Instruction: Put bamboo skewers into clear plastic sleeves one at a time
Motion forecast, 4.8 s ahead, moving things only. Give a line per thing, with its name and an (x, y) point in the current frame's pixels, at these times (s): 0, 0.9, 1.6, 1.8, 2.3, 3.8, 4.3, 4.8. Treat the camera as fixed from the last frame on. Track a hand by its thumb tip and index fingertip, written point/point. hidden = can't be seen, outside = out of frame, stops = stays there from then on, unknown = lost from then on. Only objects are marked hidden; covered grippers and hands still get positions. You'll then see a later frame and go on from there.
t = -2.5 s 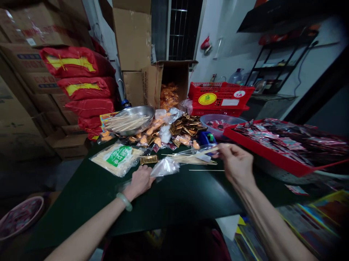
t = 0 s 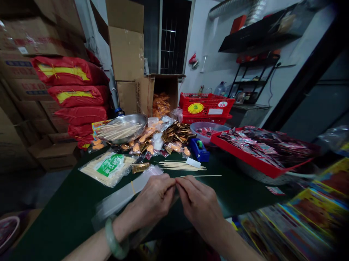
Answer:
small bunch of bamboo skewers: (159, 210) (171, 207) (182, 227) (181, 224) (169, 202) (124, 126) hidden hidden
clear plastic sleeve: (145, 231) (165, 205) (175, 225) (174, 224) (165, 202) (124, 127) hidden hidden
left hand: (173, 187)/(177, 199) (175, 171)/(179, 172) (175, 181)/(179, 185) (170, 183)/(179, 189) (169, 180)/(167, 178) (125, 110)/(123, 112) (172, 160)/(171, 161) (166, 154)/(164, 155)
right hand: (181, 184)/(175, 191) (233, 230)/(228, 234) (184, 189)/(183, 193) (184, 188)/(184, 193) (194, 176)/(187, 178) unknown

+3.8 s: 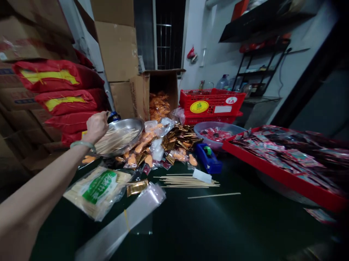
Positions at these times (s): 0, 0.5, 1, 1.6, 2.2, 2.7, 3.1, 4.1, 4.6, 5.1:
small bunch of bamboo skewers: hidden hidden (182, 168) (195, 218) (179, 194) (171, 191) (159, 198) (166, 192) (147, 208) (149, 210)
clear plastic sleeve: hidden hidden hidden hidden (147, 206) (146, 207) (148, 206) (146, 213) (145, 220) (147, 210)
banded stack of clear plastic sleeves: (125, 221) (125, 221) (125, 221) (125, 221) (129, 223) (130, 222) (128, 223) (131, 225) (127, 233) (127, 228)
left hand: (110, 120)/(109, 122) (175, 176)/(175, 177) (167, 170)/(165, 172) (182, 236)/(183, 240) (141, 213)/(143, 217) (133, 219)/(140, 224) (134, 223)/(142, 226) (129, 224)/(135, 228) (132, 226)/(139, 230) (135, 229)/(137, 224)

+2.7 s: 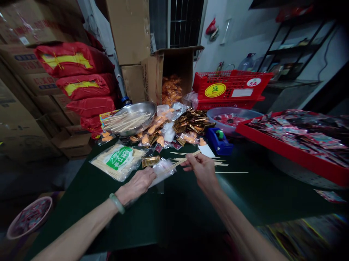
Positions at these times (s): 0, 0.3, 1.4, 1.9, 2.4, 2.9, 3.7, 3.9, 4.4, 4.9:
small bunch of bamboo skewers: (183, 160) (171, 165) (179, 160) (161, 171) (162, 173) (199, 159) (162, 199) (162, 210) (163, 216) (164, 221)
clear plastic sleeve: (159, 173) (161, 172) (160, 176) (159, 180) (160, 174) (192, 169) (158, 198) (158, 209) (132, 226) (160, 223)
banded stack of clear plastic sleeves: (145, 185) (144, 185) (147, 184) (145, 188) (144, 186) (147, 183) (116, 209) stops
left hand: (149, 180)/(154, 185) (150, 182)/(156, 185) (146, 181)/(151, 185) (149, 183)/(154, 187) (151, 187)/(151, 184) (151, 188)/(149, 181) (169, 161)/(164, 166) (169, 161)/(169, 165) (170, 168)/(178, 173) (177, 186)/(187, 191)
right hand: (186, 153)/(187, 158) (171, 158)/(173, 166) (187, 150)/(189, 154) (163, 165)/(164, 172) (172, 163)/(173, 170) (206, 144)/(210, 148) (169, 153)/(166, 159) (168, 150)/(166, 151) (176, 164)/(170, 169) (196, 172)/(192, 181)

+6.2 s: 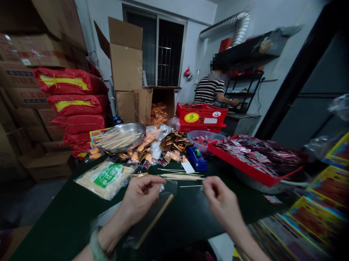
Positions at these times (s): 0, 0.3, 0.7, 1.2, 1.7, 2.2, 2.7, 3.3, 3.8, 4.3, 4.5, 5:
small bunch of bamboo skewers: (154, 221) (151, 193) (164, 210) (165, 234) (159, 240) (156, 223) (155, 228) (145, 220) (124, 133) hidden hidden hidden
clear plastic sleeve: (149, 217) (146, 193) (159, 209) (159, 233) (154, 237) (151, 218) (149, 227) (143, 218) (126, 135) hidden hidden hidden
small bunch of bamboo skewers: hidden hidden hidden hidden hidden hidden hidden hidden hidden (173, 166) (181, 148) (182, 180)
left hand: (163, 187)/(165, 183) (150, 170)/(151, 165) (162, 176)/(161, 178) (164, 192)/(162, 189) (157, 193)/(160, 196) (159, 193)/(154, 187) (164, 192)/(163, 199) (154, 182)/(155, 196) (128, 134)/(126, 139) (144, 144)/(145, 142) (158, 159)/(159, 159) (179, 195)/(177, 202)

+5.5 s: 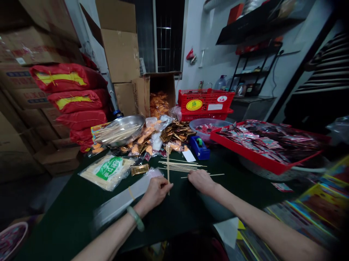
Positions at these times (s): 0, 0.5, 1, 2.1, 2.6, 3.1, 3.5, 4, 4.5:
small bunch of bamboo skewers: (168, 170) (173, 174) (169, 164) (192, 185) (167, 165) (166, 167) (163, 165) (157, 167) (155, 172)
single bamboo skewer: (208, 175) (192, 171) (182, 178) hidden hidden hidden hidden hidden hidden
left hand: (173, 185)/(169, 194) (178, 190)/(172, 200) (180, 178)/(176, 189) (179, 207)/(176, 210) (137, 191)/(144, 189) (136, 190)/(138, 192) (132, 188)/(136, 194) (130, 189)/(133, 196) (139, 185)/(139, 185)
right hand: (195, 179)/(193, 182) (191, 177)/(187, 175) (182, 162)/(180, 164) (192, 177)/(193, 181) (165, 162)/(166, 165) (167, 163)/(167, 166) (162, 159)/(164, 163) (159, 159)/(161, 163) (159, 162)/(160, 166)

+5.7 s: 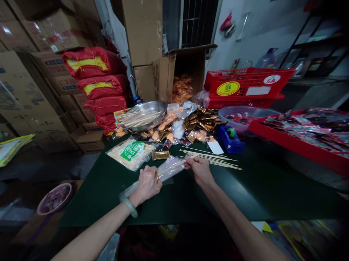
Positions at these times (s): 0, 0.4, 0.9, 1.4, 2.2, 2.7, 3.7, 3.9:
small bunch of bamboo skewers: (174, 166) (202, 153) (171, 175) (155, 195) (160, 194) (148, 220) (172, 191) (182, 199)
clear plastic sleeve: (168, 170) (193, 159) (167, 181) (152, 194) (156, 192) (144, 219) (164, 189) (175, 196)
banded stack of clear plastic sleeves: (152, 178) (153, 181) (142, 195) (142, 195) (142, 195) (142, 195) (142, 195) hidden
left hand: (157, 179)/(158, 177) (155, 184)/(154, 180) (174, 158)/(174, 162) (162, 151)/(163, 157) (165, 156)/(166, 159) (168, 171)/(174, 177) (181, 161)/(180, 165) (189, 165)/(188, 170)
right hand: (185, 157)/(186, 162) (204, 146)/(209, 152) (172, 167)/(173, 166) (166, 155)/(163, 150) (180, 148)/(176, 146) (175, 165)/(169, 168) (254, 222)/(244, 215) (211, 194)/(211, 174)

